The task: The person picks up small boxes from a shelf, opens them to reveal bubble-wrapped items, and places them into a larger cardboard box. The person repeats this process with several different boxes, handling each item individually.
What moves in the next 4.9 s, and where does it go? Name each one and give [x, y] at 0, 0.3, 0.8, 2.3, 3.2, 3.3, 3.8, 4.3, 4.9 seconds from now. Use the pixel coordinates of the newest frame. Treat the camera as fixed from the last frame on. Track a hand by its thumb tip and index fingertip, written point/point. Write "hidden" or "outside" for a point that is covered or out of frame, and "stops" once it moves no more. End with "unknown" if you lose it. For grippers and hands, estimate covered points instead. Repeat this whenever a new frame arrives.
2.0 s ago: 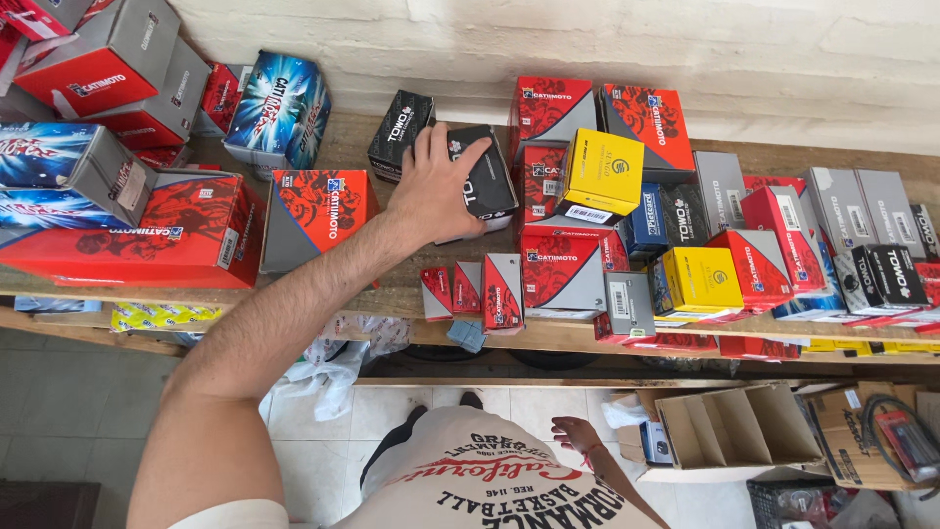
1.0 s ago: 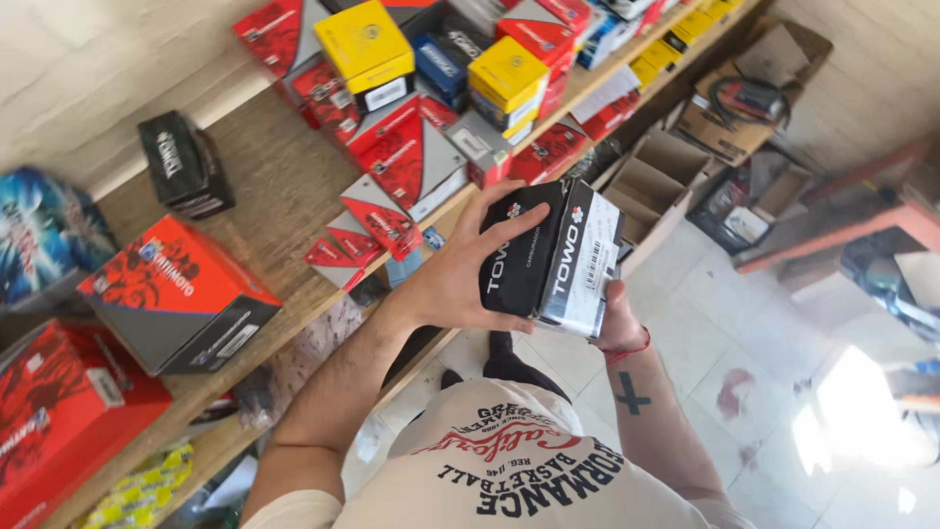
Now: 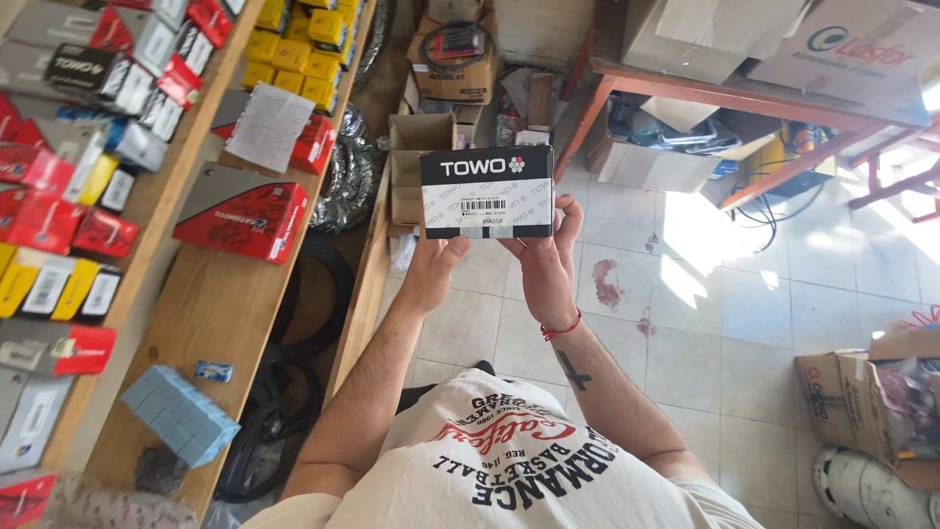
black TOWO box: [486, 191] [572, 180] [637, 61] outside outside outside outside outside outside
left hand: [473, 239]/[447, 186] [514, 178]/[517, 134] [623, 107]/[600, 39] outside outside outside outside outside outside
right hand: [547, 237]/[557, 204] [628, 219]/[630, 189] [586, 141]/[704, 76] outside outside outside outside outside outside

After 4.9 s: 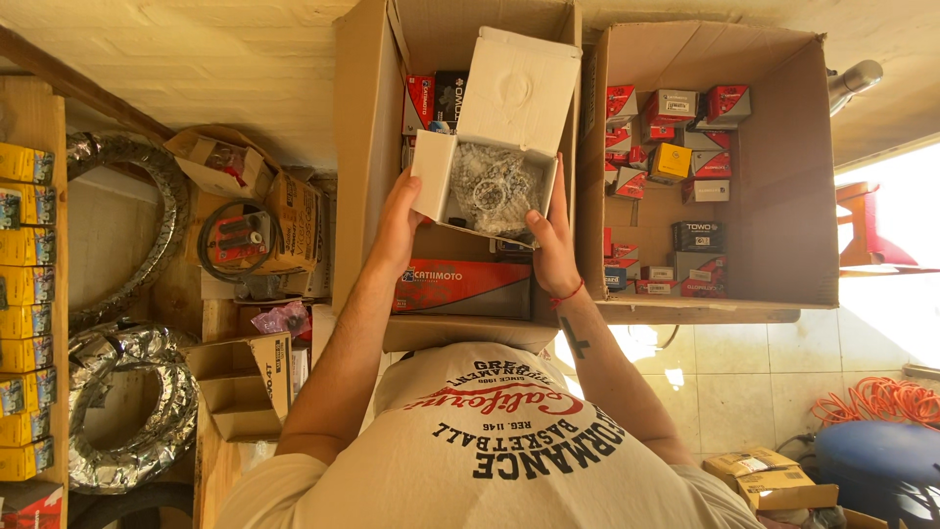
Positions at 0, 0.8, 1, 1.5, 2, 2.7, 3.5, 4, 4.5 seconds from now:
black TOWO box: [491, 185] [515, 195] [510, 203] [510, 196] [478, 143] [466, 115] [447, 117] stops
metal carburetor: [492, 188] [519, 201] [521, 210] [522, 202] [498, 167] [424, 136] [450, 166] [464, 188] [449, 203]
clear bubble wrap bag: [493, 188] [520, 201] [523, 210] [523, 202] [498, 166] [431, 127] [446, 155] [465, 178] [464, 198]
left hand: [417, 182]/[422, 159] [478, 223]/[531, 187] [484, 213]/[535, 184] [481, 221]/[533, 188] [453, 203]/[503, 150] [435, 173]/[395, 101] [433, 176]/[438, 154] [422, 198]/[445, 180] [403, 183]/[438, 170]
right hand: [528, 208]/[560, 157] [529, 218]/[582, 162] [531, 221]/[578, 161] [536, 214]/[582, 155] [530, 156]/[556, 121] [489, 119]/[513, 133] [495, 173]/[511, 115] [532, 146]/[540, 132] [509, 193]/[494, 199]

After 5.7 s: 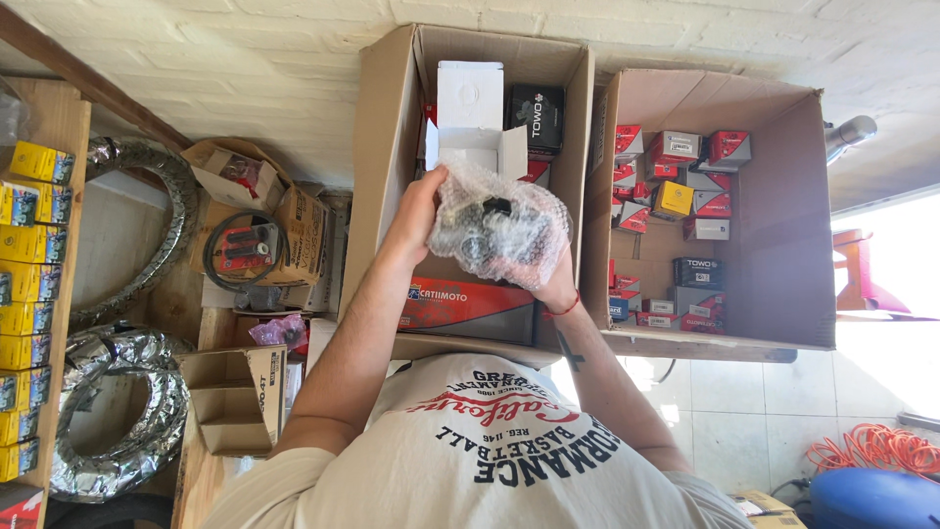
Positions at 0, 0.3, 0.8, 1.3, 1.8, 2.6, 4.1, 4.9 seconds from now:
metal carburetor: [496, 229] [508, 220] [515, 230] [556, 181] [557, 166] [530, 204] [511, 192] [578, 174]
clear bubble wrap bag: [496, 222] [490, 213] [500, 236] [442, 195] [425, 235] [442, 276] [455, 271] [434, 188]
left hand: [455, 165]/[469, 185] [428, 154]/[440, 162] [475, 202]/[474, 197] [353, 176]/[365, 168] [384, 198]/[384, 215] [449, 190]/[468, 171] [473, 203]/[475, 171] [340, 150]/[326, 140]
right hand: [495, 271]/[518, 202] [491, 248]/[526, 199] [515, 249]/[526, 192] [547, 202]/[587, 171] [606, 174]/[564, 163] [507, 248]/[584, 206] [546, 198]/[541, 164] [613, 187]/[610, 160]

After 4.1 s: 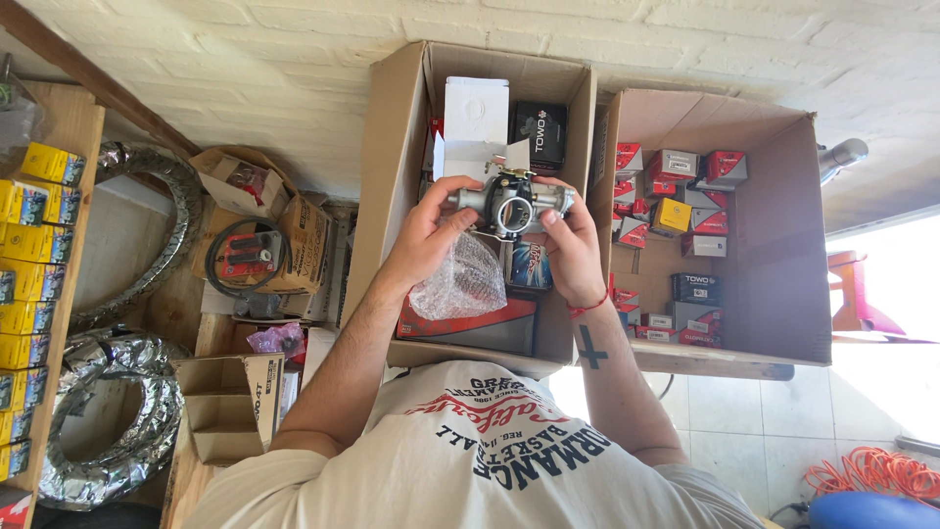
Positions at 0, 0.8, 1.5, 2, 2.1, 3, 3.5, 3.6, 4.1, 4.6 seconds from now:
metal carburetor: [513, 203] [577, 188] [555, 198] [528, 192] [528, 191] [517, 223] [533, 194] [534, 192] [540, 179] [513, 185]
clear bubble wrap bag: [457, 278] [439, 197] [452, 221] [487, 178] [491, 177] [477, 148] [503, 155] [509, 153] [514, 154] [506, 168]
left hand: [476, 212]/[478, 182] [350, 157]/[337, 148] [405, 147]/[399, 136] [511, 206]/[484, 154] [509, 200]/[483, 157] [493, 186]/[504, 179] [535, 258]/[551, 237] [498, 241]/[508, 226] [461, 211]/[471, 209] [514, 251]/[496, 219]
right hand: [546, 210]/[542, 177] [612, 200]/[608, 175] [575, 213]/[569, 184] [531, 224]/[565, 196] [523, 229]/[559, 197] [503, 248]/[519, 219] [544, 215]/[566, 174] [555, 210]/[567, 184] [580, 196]/[557, 189] [533, 210]/[551, 194]

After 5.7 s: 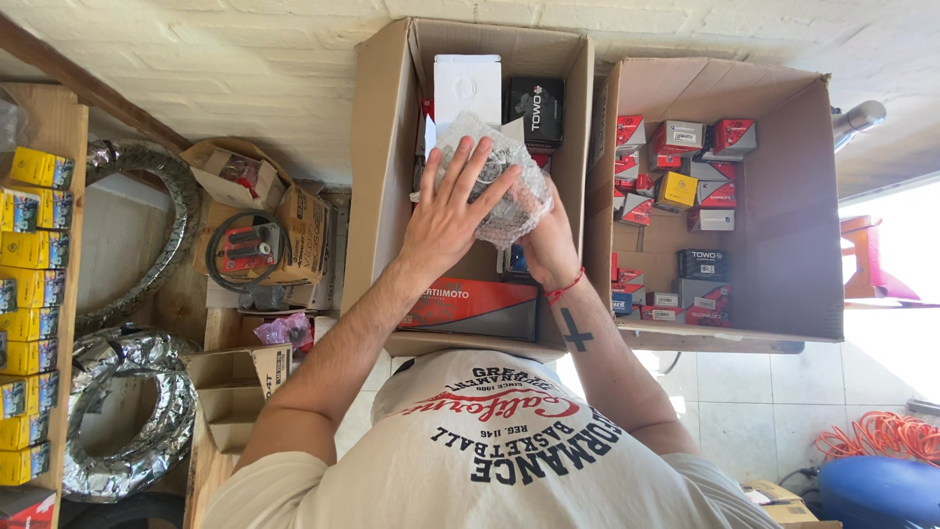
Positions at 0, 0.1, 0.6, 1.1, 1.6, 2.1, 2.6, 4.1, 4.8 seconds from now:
metal carburetor: [499, 182] [495, 183] [478, 194] [469, 190] [481, 193] [503, 238] [520, 213] [463, 145] [464, 149]
clear bubble wrap bag: [493, 179] [489, 178] [484, 188] [477, 178] [489, 189] [505, 238] [521, 216] [463, 143] [464, 148]
left hand: [468, 204]/[518, 169] [464, 220]/[517, 168] [486, 212]/[468, 147] [485, 221]/[459, 155] [488, 234]/[472, 187] [519, 262]/[494, 191] [532, 246]/[507, 152] [420, 164]/[417, 146] [420, 158]/[418, 146]
right hand: [516, 183]/[520, 171] [514, 187]/[517, 182] [532, 165]/[534, 181] [482, 230]/[492, 183] [517, 218]/[528, 211] [517, 278]/[485, 215] [530, 245]/[519, 180] [470, 160]/[482, 127] [473, 163]/[490, 149]

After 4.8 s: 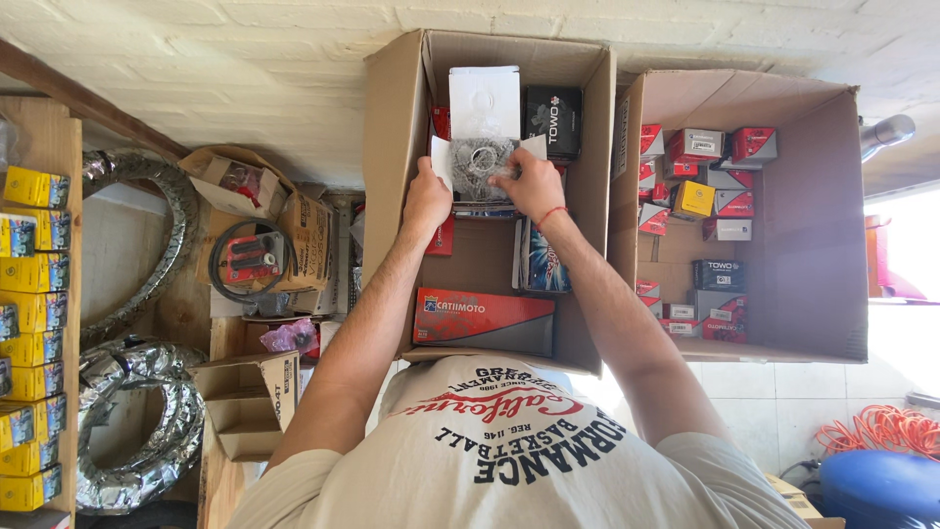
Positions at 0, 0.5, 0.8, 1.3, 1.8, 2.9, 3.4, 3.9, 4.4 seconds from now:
black TOWO box: [483, 170] [485, 171] [491, 173] [485, 171] [486, 179] [484, 171] [510, 154] [502, 120] [498, 105]
left hand: [437, 180]/[435, 166] [454, 177]/[448, 159] [476, 180]/[478, 170] [471, 176]/[469, 172] [443, 149]/[480, 131] [482, 190]/[458, 184] [482, 155]/[470, 128] [484, 122]/[460, 117] [476, 96]/[467, 88]
right hand: [492, 184]/[509, 168] [492, 200]/[499, 171] [551, 166]/[561, 156] [495, 186]/[527, 173] [496, 184]/[512, 173] [500, 177]/[512, 177] [530, 176]/[541, 158] [551, 200]/[564, 167] [569, 225]/[578, 203]

